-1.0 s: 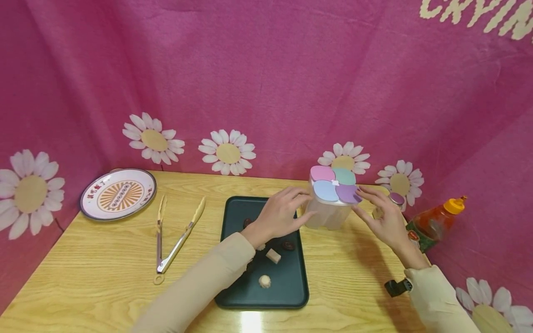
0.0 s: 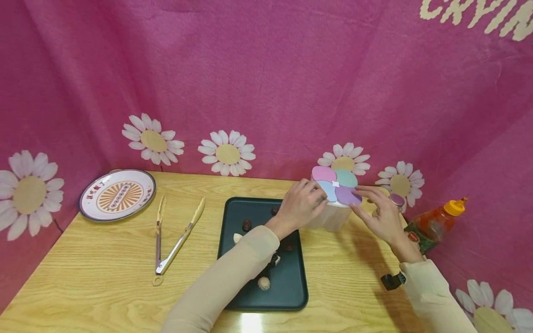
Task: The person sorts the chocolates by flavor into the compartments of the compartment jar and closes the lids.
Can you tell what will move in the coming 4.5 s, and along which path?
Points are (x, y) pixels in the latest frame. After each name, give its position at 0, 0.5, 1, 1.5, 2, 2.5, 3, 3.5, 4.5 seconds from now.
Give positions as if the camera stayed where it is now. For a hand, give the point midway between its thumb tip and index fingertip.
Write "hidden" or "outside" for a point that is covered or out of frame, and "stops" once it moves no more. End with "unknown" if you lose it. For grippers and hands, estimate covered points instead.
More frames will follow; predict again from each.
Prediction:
left hand: (327, 197) (321, 193) (325, 199) (333, 204) (335, 203) (336, 199) (336, 194) (335, 186) (333, 182)
right hand: (352, 197) (350, 206) (348, 206) (347, 205) (348, 205) (348, 201) (353, 195) (354, 187) (354, 182)

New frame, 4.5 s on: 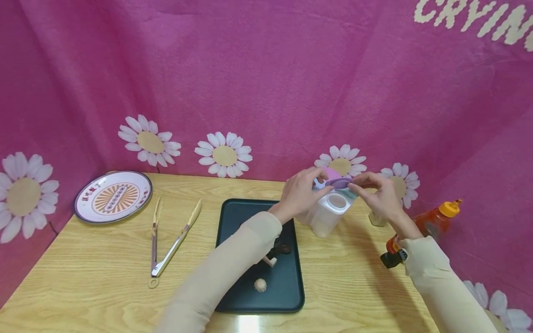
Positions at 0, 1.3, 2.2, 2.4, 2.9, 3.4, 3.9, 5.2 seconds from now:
metal tongs with yellow tips: (167, 240) (167, 240) (168, 239) (168, 238) (168, 237) (169, 235) (174, 231) (197, 253)
left hand: (330, 184) (192, 226) (174, 245) (175, 242) (174, 240) (173, 241) (176, 234) (197, 254)

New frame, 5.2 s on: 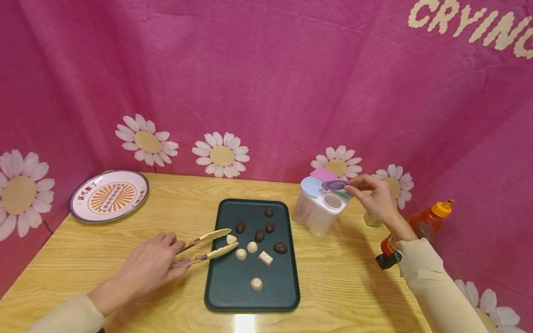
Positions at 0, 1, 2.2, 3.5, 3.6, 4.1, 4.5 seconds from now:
metal tongs with yellow tips: (194, 252) (213, 233) (288, 207) (268, 213) (258, 217) (224, 230) (204, 245)
triangular white chocolate: (231, 240) (251, 220) (329, 199) (318, 227) stops
left hand: (193, 253) (213, 234) (285, 209) (266, 216) (258, 219) (225, 231) (205, 244)

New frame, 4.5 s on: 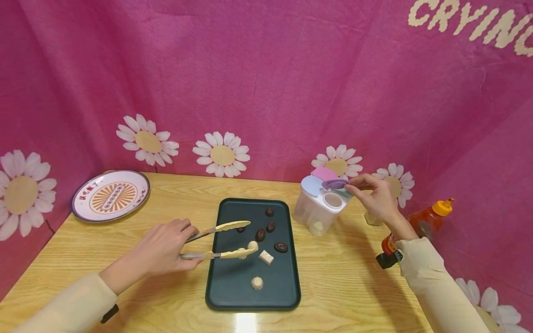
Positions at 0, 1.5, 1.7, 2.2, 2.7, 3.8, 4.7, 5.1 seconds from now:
metal tongs with yellow tips: (205, 244) (203, 260) (205, 256) (221, 235) (249, 221) (295, 201) (268, 210) (239, 221)
round white chocolate: (242, 253) (243, 254) (245, 249) (266, 228) (294, 213) (336, 196) hidden hidden
left hand: (206, 244) (202, 261) (203, 257) (221, 237) (248, 224) (290, 204) (266, 212) (239, 223)

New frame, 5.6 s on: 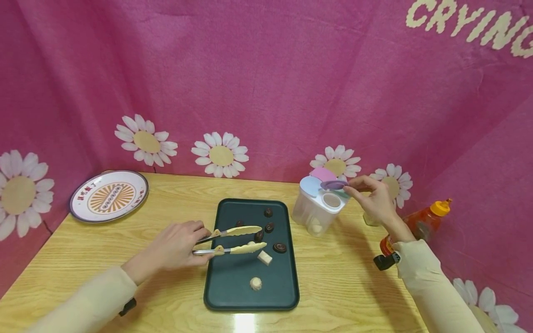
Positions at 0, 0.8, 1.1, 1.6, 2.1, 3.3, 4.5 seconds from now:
metal tongs with yellow tips: (216, 242) (212, 252) (211, 246) (229, 225) (264, 210) (287, 202) (221, 252)
round white chocolate: (252, 244) (252, 246) (252, 240) (273, 217) (307, 203) hidden hidden
left hand: (217, 243) (212, 251) (212, 247) (229, 228) (262, 213) (284, 207) (222, 251)

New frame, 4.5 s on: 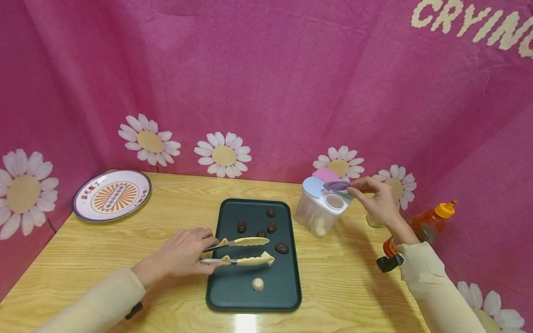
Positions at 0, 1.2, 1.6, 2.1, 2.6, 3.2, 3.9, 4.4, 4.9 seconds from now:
metal tongs with yellow tips: (223, 253) (227, 257) (239, 238) (268, 214) (289, 201) (289, 202) (239, 224) (221, 252) (215, 279)
rectangular white chocolate: (267, 257) (272, 257) (286, 236) (316, 211) (335, 197) hidden hidden hidden hidden
left hand: (224, 252) (227, 256) (237, 240) (266, 216) (286, 205) (286, 205) (238, 227) (220, 251) (215, 276)

